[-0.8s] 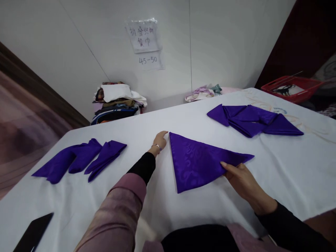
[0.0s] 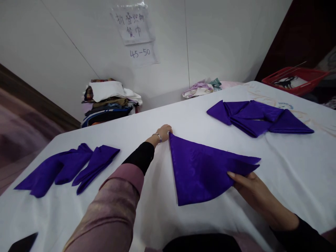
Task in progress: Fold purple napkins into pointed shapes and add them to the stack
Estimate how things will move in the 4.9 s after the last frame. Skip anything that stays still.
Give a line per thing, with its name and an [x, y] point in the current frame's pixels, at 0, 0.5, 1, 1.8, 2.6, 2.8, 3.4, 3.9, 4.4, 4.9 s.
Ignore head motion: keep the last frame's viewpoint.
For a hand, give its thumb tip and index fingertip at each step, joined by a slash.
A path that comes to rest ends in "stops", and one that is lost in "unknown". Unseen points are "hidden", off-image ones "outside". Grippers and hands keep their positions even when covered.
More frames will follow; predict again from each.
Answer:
purple satin napkin: [201, 168] [198, 165] [199, 164] [197, 166] [197, 165] [197, 166] [197, 166] [198, 166] [199, 162] [199, 161]
left hand: [167, 135]/[173, 134] [169, 135]/[169, 136] [169, 139]/[164, 140] [159, 150]/[157, 152] [160, 152]/[157, 154] [160, 151]/[157, 153] [159, 150]/[157, 153] [159, 151]/[156, 152] [191, 164]/[190, 151] [220, 195]/[224, 180]
right hand: [228, 172]/[223, 164] [232, 170]/[226, 163] [242, 161]/[238, 160] [238, 144]/[240, 147] [239, 141]/[238, 142] [240, 140]/[239, 143] [239, 140]/[240, 142] stops

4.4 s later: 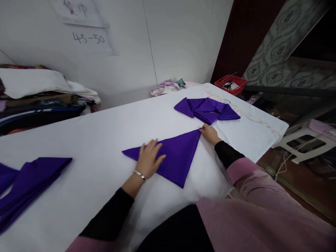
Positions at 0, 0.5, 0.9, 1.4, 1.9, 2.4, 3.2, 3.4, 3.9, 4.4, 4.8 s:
left hand: [162, 155]/[161, 145] [189, 176]/[191, 163] [189, 176]/[192, 165] [188, 175]/[192, 164] [187, 175]/[192, 165] [188, 176]/[192, 165] [192, 181]/[191, 166] [181, 178]/[177, 163] [124, 155]/[122, 142] [125, 153]/[127, 145] [126, 155]/[129, 148]
right hand: [200, 130]/[201, 130] [200, 130]/[200, 129] [202, 131]/[197, 131] [194, 139]/[198, 134] [194, 141]/[197, 132] [196, 135]/[197, 128] [184, 157]/[180, 148] [183, 160]/[180, 148] stops

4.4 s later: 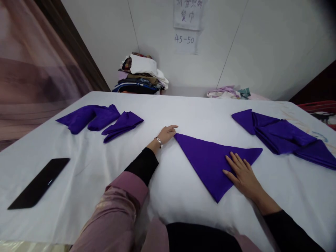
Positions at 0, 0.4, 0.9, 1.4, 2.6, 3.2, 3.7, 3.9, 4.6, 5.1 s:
purple satin napkin: [216, 162] [215, 161] [215, 162] [214, 161] [207, 168] [204, 173] [217, 173] [224, 169] [222, 163] [220, 163]
left hand: [175, 133]/[179, 128] [175, 135]/[179, 131] [173, 135]/[177, 131] [172, 135]/[177, 138] [161, 157]/[165, 156] [155, 170]/[160, 168] [180, 152]/[181, 148] [212, 135]/[210, 132] [231, 136]/[228, 137] [227, 136]/[226, 135]
right hand: [225, 171]/[225, 156] [225, 171]/[225, 156] [224, 170]/[225, 156] [223, 170]/[225, 155] [220, 172]/[216, 155] [222, 222]/[217, 193] [228, 218]/[221, 207] [231, 219]/[225, 211] [229, 209]/[227, 211] [229, 208]/[228, 209]

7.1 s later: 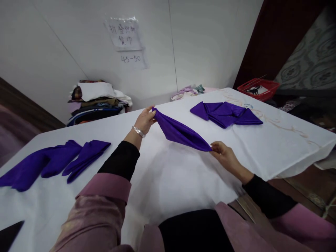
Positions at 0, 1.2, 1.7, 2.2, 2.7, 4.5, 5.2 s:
purple satin napkin: [178, 132] [151, 129] [163, 124] [173, 161] [174, 160] [185, 174] [186, 177]
left hand: [157, 112]/[155, 108] [142, 99]/[135, 87] [136, 117]/[135, 106] [144, 178]/[147, 179] [146, 180]/[153, 177] [180, 174]/[183, 173] [197, 147]/[194, 148]
right hand: [210, 152]/[210, 149] [169, 154]/[168, 141] [193, 132]/[190, 131] [204, 163]/[197, 161] [177, 177]/[171, 164] unknown

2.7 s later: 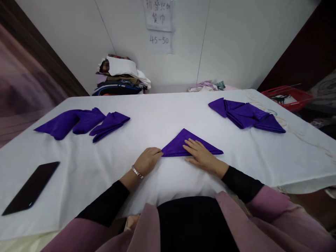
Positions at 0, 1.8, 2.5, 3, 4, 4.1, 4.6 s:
purple satin napkin: [187, 145] [196, 159] [196, 162] [196, 162] [198, 151] [199, 151] [205, 150]
left hand: [159, 156]/[164, 155] [191, 157]/[194, 157] [210, 139]/[206, 140] [207, 137]/[207, 138] [178, 129]/[180, 131] [178, 130]/[180, 132] [179, 133]/[176, 135]

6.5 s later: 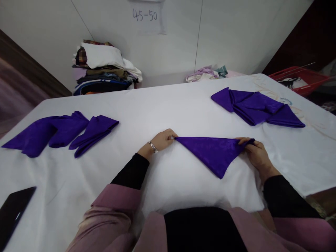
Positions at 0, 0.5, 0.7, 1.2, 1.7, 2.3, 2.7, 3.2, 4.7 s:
purple satin napkin: [216, 153] [216, 153] [216, 153] [216, 152] [216, 153] [217, 153] [216, 152] [216, 151] [222, 168]
left hand: [173, 141]/[177, 139] [175, 140]/[177, 139] [174, 139]/[175, 138] [175, 141]/[177, 137] [173, 139]/[177, 140] [177, 140]/[177, 141] [176, 139]/[174, 141] [202, 148]/[204, 137] [228, 188]/[226, 166]
right hand: [243, 147]/[241, 144] [244, 148]/[241, 144] [243, 148]/[241, 145] [243, 148]/[241, 144] [243, 148]/[240, 144] [243, 147]/[241, 144] [243, 146]/[241, 144] [243, 146]/[240, 143] [263, 173]/[247, 170]

